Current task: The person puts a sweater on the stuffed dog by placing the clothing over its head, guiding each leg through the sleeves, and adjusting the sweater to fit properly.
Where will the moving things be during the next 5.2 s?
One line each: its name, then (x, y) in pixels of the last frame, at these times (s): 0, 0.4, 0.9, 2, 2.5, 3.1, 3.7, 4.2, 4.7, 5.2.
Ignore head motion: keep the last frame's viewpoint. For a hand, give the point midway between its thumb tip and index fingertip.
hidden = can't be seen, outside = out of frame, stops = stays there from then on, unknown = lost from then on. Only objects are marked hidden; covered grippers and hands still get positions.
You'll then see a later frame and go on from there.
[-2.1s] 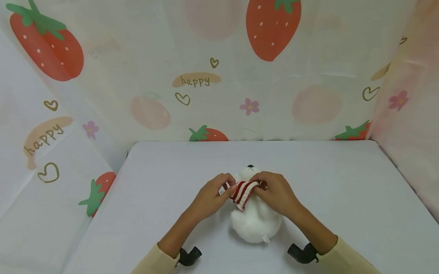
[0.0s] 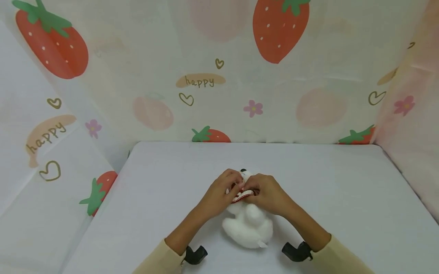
red and white striped sweater: (242, 195) (240, 195) (244, 193) (245, 194) (245, 194) (245, 198) (245, 197) (242, 199) (244, 203) (247, 205)
left hand: (239, 183) (228, 180) (230, 196) (241, 201) (244, 205) (222, 190) (226, 191) (229, 189) (231, 190) (229, 193)
right hand: (239, 192) (243, 191) (243, 195) (245, 192) (248, 193) (253, 192) (245, 186) (239, 189) (236, 192) (247, 196)

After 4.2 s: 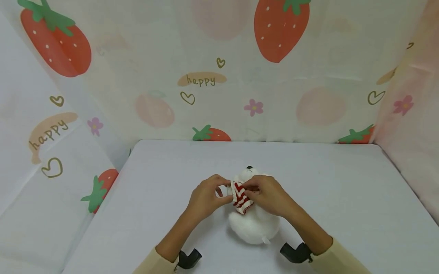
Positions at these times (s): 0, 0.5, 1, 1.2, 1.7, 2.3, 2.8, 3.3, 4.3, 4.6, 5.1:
red and white striped sweater: (243, 197) (244, 200) (248, 203) (249, 203) (252, 204) (249, 202) (249, 201) (252, 195) (256, 193) stops
left hand: (229, 187) (231, 188) (230, 191) (228, 192) (234, 197) (234, 193) (230, 193) (240, 197) (246, 197) stops
right hand: (240, 187) (237, 190) (248, 194) (251, 194) (249, 193) (247, 200) (252, 200) (254, 191) (265, 184) (262, 186) (268, 190)

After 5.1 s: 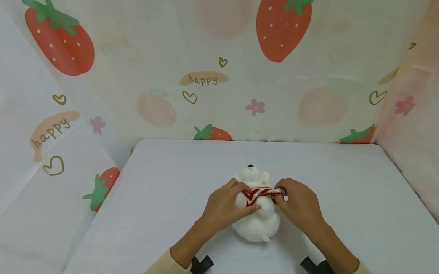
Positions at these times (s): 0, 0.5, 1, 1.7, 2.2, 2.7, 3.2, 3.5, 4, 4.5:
red and white striped sweater: (260, 194) (262, 194) (262, 195) (259, 197) (265, 194) (264, 192) (265, 195) (265, 195) (264, 199) (268, 199)
right hand: (270, 190) (269, 190) (271, 190) (261, 194) (268, 189) (271, 186) (273, 192) (275, 193) (254, 196) (266, 191)

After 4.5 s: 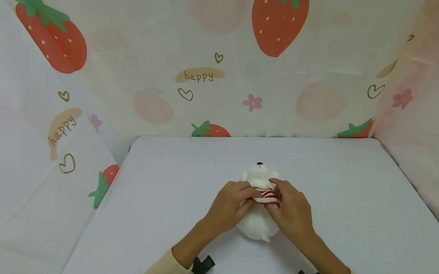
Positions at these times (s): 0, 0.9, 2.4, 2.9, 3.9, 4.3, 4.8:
right hand: (263, 187) (272, 188) (266, 195) (265, 191) (259, 196) (277, 182) (275, 186)

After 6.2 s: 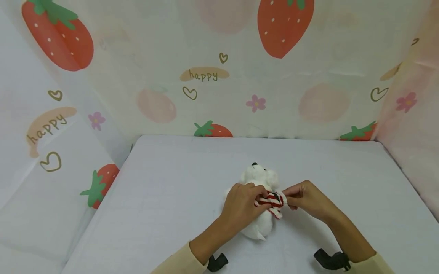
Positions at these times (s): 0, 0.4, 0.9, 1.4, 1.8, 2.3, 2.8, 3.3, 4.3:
red and white striped sweater: (271, 202) (271, 202) (267, 202) (260, 200) (260, 200) (257, 199) (258, 199) (258, 197) (261, 197)
left hand: (263, 197) (262, 197) (261, 197) (247, 186) (237, 196) (239, 200) (238, 198) (238, 199) (241, 187)
right hand: (274, 195) (270, 197) (267, 200) (270, 199) (271, 197) (265, 200) (268, 199) (268, 196) (269, 187)

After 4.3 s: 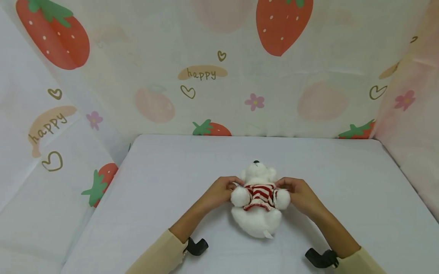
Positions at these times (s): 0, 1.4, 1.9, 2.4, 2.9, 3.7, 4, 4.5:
left hand: (239, 186) (235, 203) (243, 207) (230, 206) (227, 206) (234, 204) stops
right hand: (268, 186) (275, 211) (268, 207) (277, 213) (280, 216) (269, 194) (268, 193) (266, 195)

